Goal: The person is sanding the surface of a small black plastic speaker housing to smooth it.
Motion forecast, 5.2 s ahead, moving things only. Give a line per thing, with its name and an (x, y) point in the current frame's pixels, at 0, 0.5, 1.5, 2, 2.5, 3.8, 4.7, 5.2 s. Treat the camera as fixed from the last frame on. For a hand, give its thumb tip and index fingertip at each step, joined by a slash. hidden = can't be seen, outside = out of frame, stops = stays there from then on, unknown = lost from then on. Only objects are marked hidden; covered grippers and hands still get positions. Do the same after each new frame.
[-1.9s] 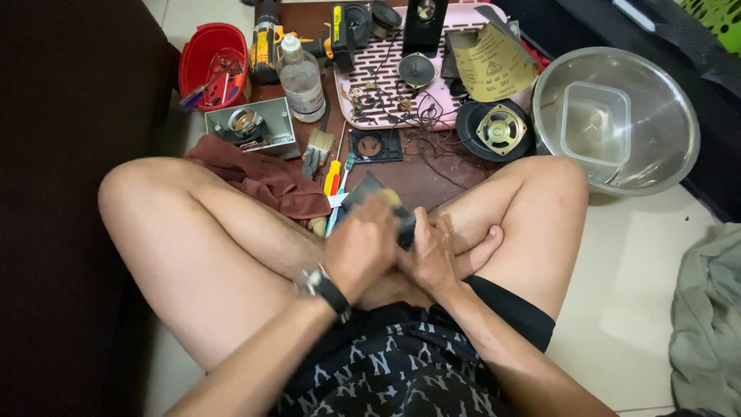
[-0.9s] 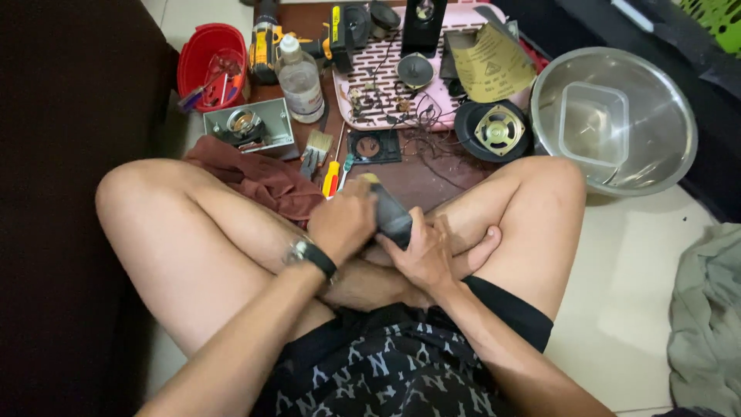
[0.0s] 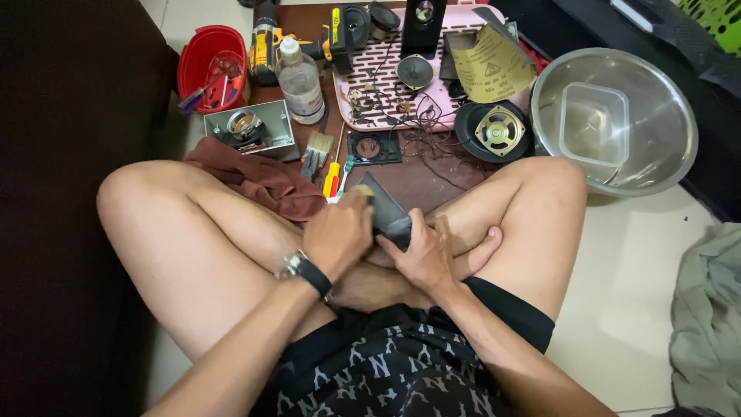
black plastic speaker housing: (386, 211) (379, 200) (376, 199) (377, 199) (385, 200) (373, 198) (378, 188) (380, 189)
small piece of sandpaper: (362, 191) (391, 201) (401, 213) (402, 219) (382, 214) (350, 191) (378, 202) (365, 190)
left hand: (371, 215)/(363, 202) (394, 227)/(393, 212) (411, 239)/(404, 218) (410, 246)/(402, 223) (386, 216)/(386, 232) (360, 203)/(358, 187) (404, 227)/(378, 197) (402, 215)/(366, 188)
right hand: (379, 241)/(407, 224) (386, 239)/(409, 225) (399, 234)/(417, 212) (392, 236)/(413, 223) (397, 234)/(429, 201) (374, 198)/(375, 194) (383, 203)/(383, 186) (393, 191)/(396, 193)

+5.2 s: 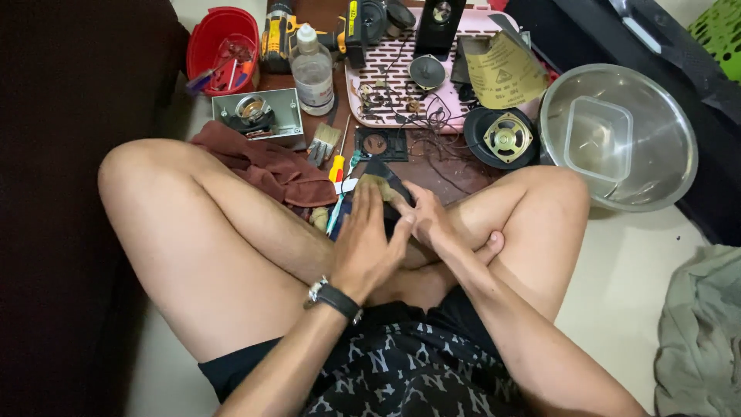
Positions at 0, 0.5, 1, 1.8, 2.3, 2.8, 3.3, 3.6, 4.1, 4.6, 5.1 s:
black plastic speaker housing: (386, 189) (384, 192) (382, 188) (387, 188) (391, 191) (394, 192) (394, 203) (393, 203) (408, 191) (409, 188) (395, 195)
small piece of sandpaper: (375, 188) (364, 183) (367, 196) (372, 191) (367, 172) (383, 180) (376, 186) (368, 182) (390, 187) (371, 195) (376, 186)
left hand: (412, 215)/(375, 187) (387, 225)/(360, 184) (382, 249)/(367, 197) (387, 241)/(373, 190) (379, 209)/(367, 170) (392, 228)/(390, 180) (398, 190)/(381, 177) (390, 178)/(383, 177) (399, 185)/(380, 157) (376, 194)/(372, 200) (365, 202)/(375, 183)
right hand: (398, 191)/(400, 194) (383, 183)/(391, 197) (385, 184)/(393, 199) (389, 184)/(395, 194) (388, 185)/(392, 195) (390, 184)/(393, 193) (381, 206)/(400, 209) (391, 199)/(407, 201) (389, 215)/(402, 198) (388, 201)/(397, 187) (377, 189)/(386, 191)

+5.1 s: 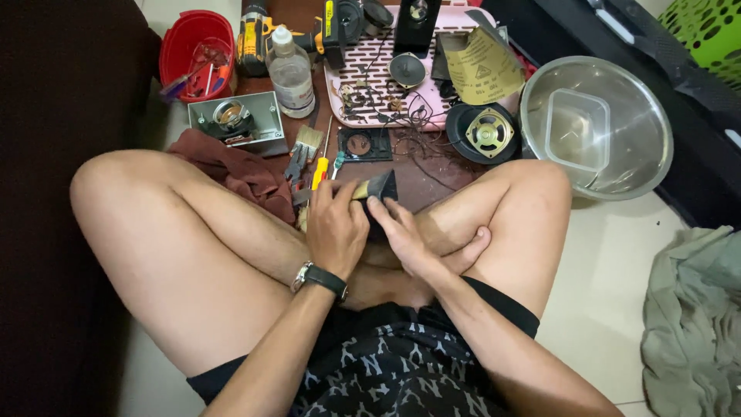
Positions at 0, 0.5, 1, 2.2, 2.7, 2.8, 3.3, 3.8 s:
small piece of sandpaper: (360, 189) (344, 194) hidden hidden hidden hidden (348, 197) (376, 204)
left hand: (350, 206)/(359, 186) (336, 203)/(349, 190) (349, 178)/(337, 192) (368, 149)/(360, 157) (349, 193)/(335, 163) (357, 194)/(356, 185) (363, 214)/(364, 186) (380, 233)/(382, 197)
right hand: (360, 193)/(370, 194) (382, 184)/(375, 203) (370, 176)/(377, 193) (400, 167)/(401, 187) (398, 176)/(388, 195) (392, 176)/(392, 191) (398, 174)/(400, 190) (397, 173)/(400, 191)

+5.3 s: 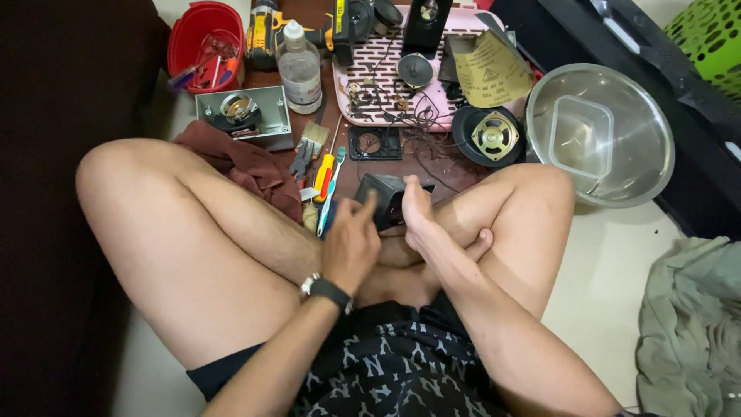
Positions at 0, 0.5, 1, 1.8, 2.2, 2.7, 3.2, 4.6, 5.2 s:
small piece of sandpaper: (370, 197) (369, 193) (375, 208) (367, 196) (368, 197) (375, 195) (390, 206) (356, 195) hidden
left hand: (368, 227)/(376, 194) (370, 220)/(373, 191) (373, 242)/(380, 207) (368, 221)/(371, 192) (371, 222)/(374, 195) (377, 219)/(379, 192) (389, 238)/(396, 203) (359, 204)/(362, 195) (357, 206)/(363, 209)
right hand: (395, 172)/(395, 194) (404, 171)/(400, 189) (405, 170)/(401, 188) (408, 173)/(399, 189) (408, 173)/(401, 189) (409, 176)/(402, 191) (409, 172)/(405, 188) (392, 179)/(387, 185) (392, 176)/(393, 188)

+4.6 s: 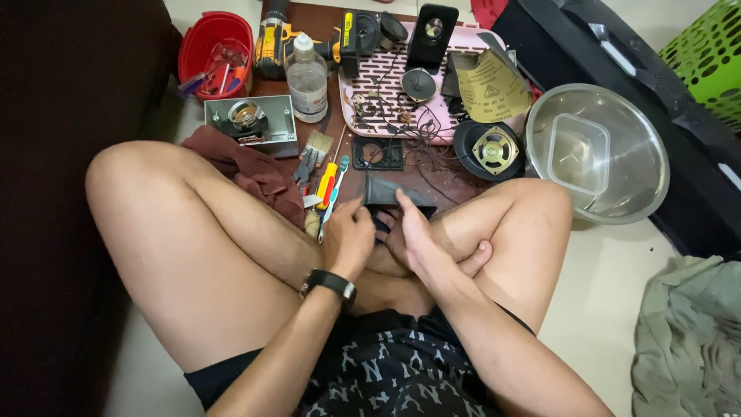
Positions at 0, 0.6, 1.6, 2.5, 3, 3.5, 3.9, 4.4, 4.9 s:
left hand: (364, 210)/(366, 201) (360, 212)/(366, 215) (367, 207)/(369, 206) (371, 205)/(374, 200) (371, 209)/(378, 208) (364, 214)/(372, 216) (373, 206)/(377, 206) (366, 208)/(364, 207) (370, 201)/(369, 200)
right hand: (396, 187)/(390, 192) (396, 183)/(396, 195) (401, 180)/(402, 191) (405, 179)/(407, 190) (406, 182)/(405, 191) (406, 183)/(404, 194) (408, 177)/(410, 192) (405, 182)/(405, 195) (397, 182)/(393, 198)

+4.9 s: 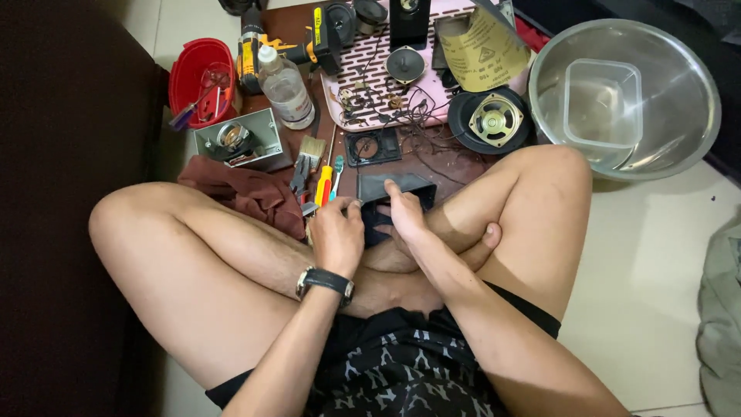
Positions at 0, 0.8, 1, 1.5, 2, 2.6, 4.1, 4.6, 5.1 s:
black plastic speaker housing: (393, 197) (387, 197) (385, 198) (384, 198) (385, 195) (396, 194) (381, 161) (378, 174) (375, 198)
small piece of sandpaper: (352, 204) (351, 185) (351, 203) (347, 186) (346, 184) (338, 224) (326, 204) (337, 197) hidden
left hand: (355, 203)/(356, 201) (351, 186)/(351, 185) (356, 201)/(356, 199) (352, 185)/(353, 184) (349, 187)/(349, 185) (339, 203)/(339, 203) (330, 201)/(329, 207) (327, 212)/(333, 204) (372, 213)/(373, 217)
right hand: (385, 177)/(389, 192) (378, 178)/(387, 193) (374, 179)/(384, 193) (374, 181)/(388, 194) (373, 180)/(387, 193) (375, 165)/(385, 183) (384, 174)/(388, 175) (385, 186)/(403, 158) (376, 194)/(378, 171)

